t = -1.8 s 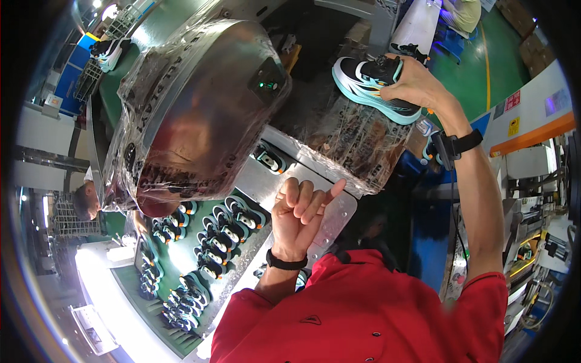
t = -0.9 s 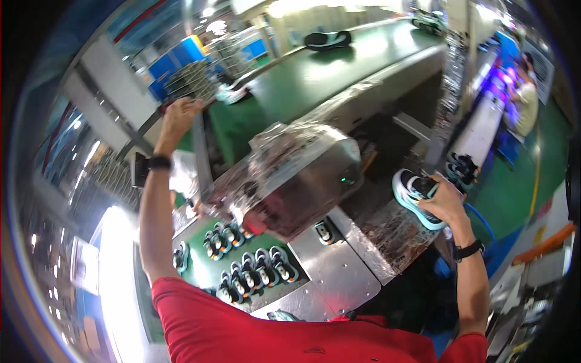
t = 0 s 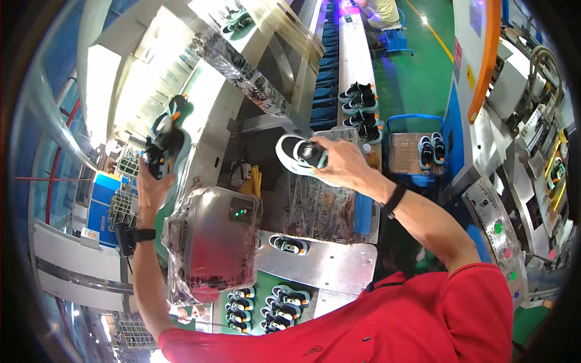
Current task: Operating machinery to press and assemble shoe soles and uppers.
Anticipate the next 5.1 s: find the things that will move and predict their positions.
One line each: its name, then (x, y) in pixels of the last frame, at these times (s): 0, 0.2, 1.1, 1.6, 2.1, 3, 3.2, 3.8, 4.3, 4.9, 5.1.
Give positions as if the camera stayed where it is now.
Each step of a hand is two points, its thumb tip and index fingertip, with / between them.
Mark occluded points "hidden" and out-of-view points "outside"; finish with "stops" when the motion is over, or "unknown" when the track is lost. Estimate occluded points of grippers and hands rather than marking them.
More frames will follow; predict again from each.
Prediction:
black and turquoise sneaker: (307, 158) (469, 220) hidden hidden (553, 180) hidden hidden hidden hidden hidden hidden
black and turquoise sneaker: (162, 152) (270, 124) hidden hidden hidden hidden hidden hidden (306, 156) (320, 147) (308, 154)
black and turquoise sneaker: hidden hidden (559, 180) (557, 187) (502, 167) (487, 232) (485, 233) (481, 246) (358, 295) (292, 287) (292, 288)
left hand: (170, 177)/(154, 159) (252, 161)/(240, 119) (555, 183)/(548, 166) (555, 184)/(552, 183) (486, 188)/(475, 176) (465, 250)/(459, 243) (461, 250)/(455, 245) (456, 266)/(450, 258) (360, 297)/(360, 295) (309, 284)/(297, 292) (311, 283)/(301, 292)
right hand: (322, 169)/(321, 149) (403, 196)/(402, 172) unknown

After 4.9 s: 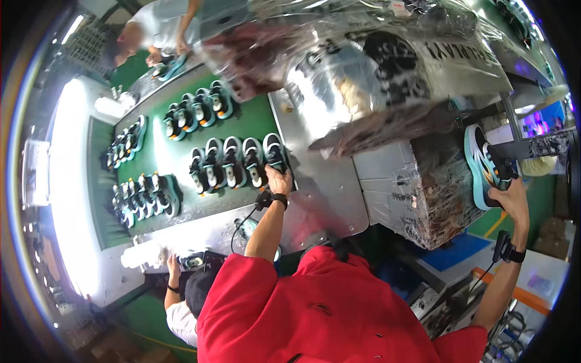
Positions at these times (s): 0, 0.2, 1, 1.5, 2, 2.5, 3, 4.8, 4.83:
black and turquoise sneaker: (486, 168) (489, 166) (483, 160) (481, 163) (483, 291) outside outside hidden hidden
black and turquoise sneaker: hidden hidden (310, 162) hidden hidden hidden hidden (227, 104) (227, 104)
black and turquoise sneaker: hidden hidden hidden hidden (436, 355) (436, 355) (434, 358) (274, 148) (272, 141)
left hand: (286, 171)/(268, 163) (289, 172)/(272, 168) (315, 155)/(296, 144) (252, 100)/(248, 102) (444, 308)/(452, 297) (436, 362)/(443, 354) (435, 359)/(435, 357) (275, 148)/(271, 145) (272, 141)/(268, 139)
right hand: (493, 188)/(496, 173) (489, 173)/(503, 149) (493, 172)/(501, 151) (487, 174)/(497, 155) (477, 315)/(487, 307) outside outside unknown

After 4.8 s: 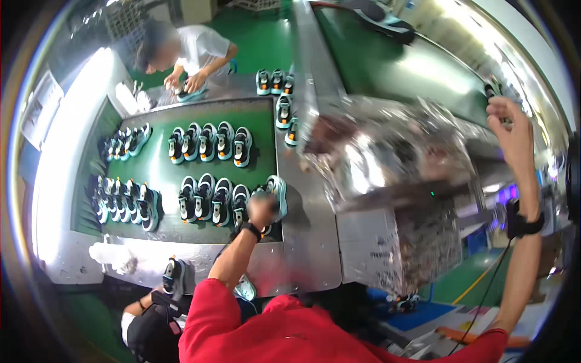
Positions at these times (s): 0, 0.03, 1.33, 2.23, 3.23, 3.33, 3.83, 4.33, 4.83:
black and turquoise sneaker: (273, 198) (272, 191) hidden hidden hidden hidden hidden (252, 203) (252, 203)
black and turquoise sneaker: (386, 23) (386, 23) (569, 166) outside outside outside outside hidden hidden
black and turquoise sneaker: hidden hidden hidden outside outside (425, 361) (352, 339) (266, 233) (280, 201)
black and turquoise sneaker: hidden hidden hidden hidden hidden hidden hidden (458, 68) (427, 34)
left hand: (273, 198)/(270, 195) (272, 191)/(269, 188) (410, 279)/(422, 228) outside outside/(429, 358) (417, 358)/(420, 348) (342, 336)/(341, 328) (269, 237)/(259, 226) (277, 226)/(262, 212)
right hand: (493, 118)/(493, 102) (484, 102)/(483, 84) unknown

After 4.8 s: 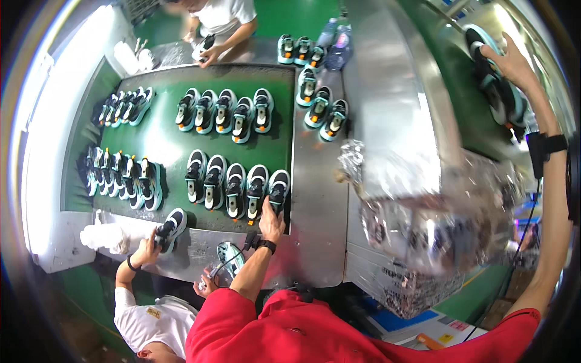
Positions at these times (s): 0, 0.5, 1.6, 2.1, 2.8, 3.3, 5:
black and turquoise sneaker: (278, 192) (259, 193) stops
black and turquoise sneaker: (486, 53) (555, 140) outside outside outside outside hidden
black and turquoise sneaker: hidden hidden hidden outside outside (402, 359) (297, 248)
left hand: (271, 219)/(256, 203) (282, 227)/(273, 211) outside outside outside (402, 362)/(404, 356) (296, 256)/(295, 249)

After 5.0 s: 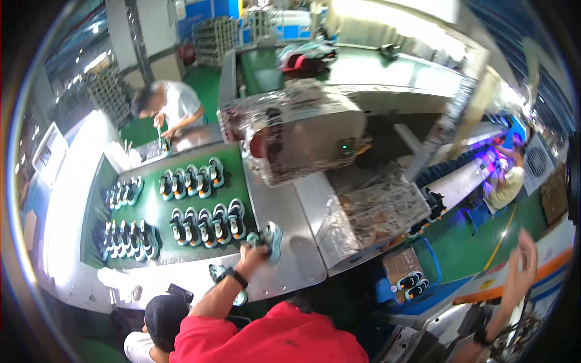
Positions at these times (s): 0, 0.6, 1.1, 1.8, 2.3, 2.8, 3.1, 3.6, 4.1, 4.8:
black and turquoise sneaker: (267, 241) (228, 174) hidden hidden hidden hidden hidden hidden hidden hidden
black and turquoise sneaker: (309, 53) (316, 58) (342, 44) (460, 339) hidden hidden outside outside stops
black and turquoise sneaker: hidden hidden hidden outside outside outside (459, 349) (436, 334) (428, 337) (394, 332)
left hand: (267, 248)/(266, 244) (233, 179)/(223, 180) (280, 229)/(286, 226) (447, 341)/(457, 333) outside outside (452, 351)/(456, 341) (430, 334)/(430, 328) (421, 337)/(422, 331) (380, 339)/(382, 332)
right hand: (517, 253)/(524, 236) (304, 63)/(285, 49) (308, 34)/(321, 19) outside/(461, 354) unknown

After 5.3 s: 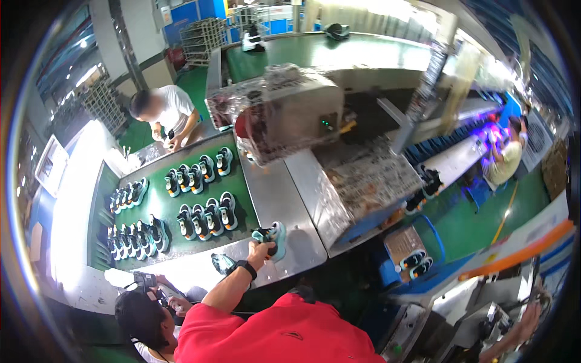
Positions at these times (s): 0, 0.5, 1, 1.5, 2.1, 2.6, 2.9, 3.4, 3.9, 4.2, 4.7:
black and turquoise sneaker: (271, 240) (245, 205) (239, 203) hidden hidden hidden hidden hidden hidden (244, 206) hidden
black and turquoise sneaker: hidden hidden (279, 36) (369, 125) outside hidden outside outside outside hidden hidden
black and turquoise sneaker: hidden hidden hidden hidden outside outside outside (457, 295) (381, 299) (308, 261) (240, 171)
left hand: (273, 244)/(270, 244) (254, 217)/(239, 211) (252, 212)/(238, 209) (325, 164)/(352, 187) outside outside outside (427, 287)/(428, 278) (364, 300)/(360, 292) (300, 265)/(297, 260) (244, 178)/(240, 181)
right hand: (533, 286)/(539, 279) (314, 28)/(323, 21) (271, 29)/(278, 22) (396, 137)/(387, 107) outside unknown

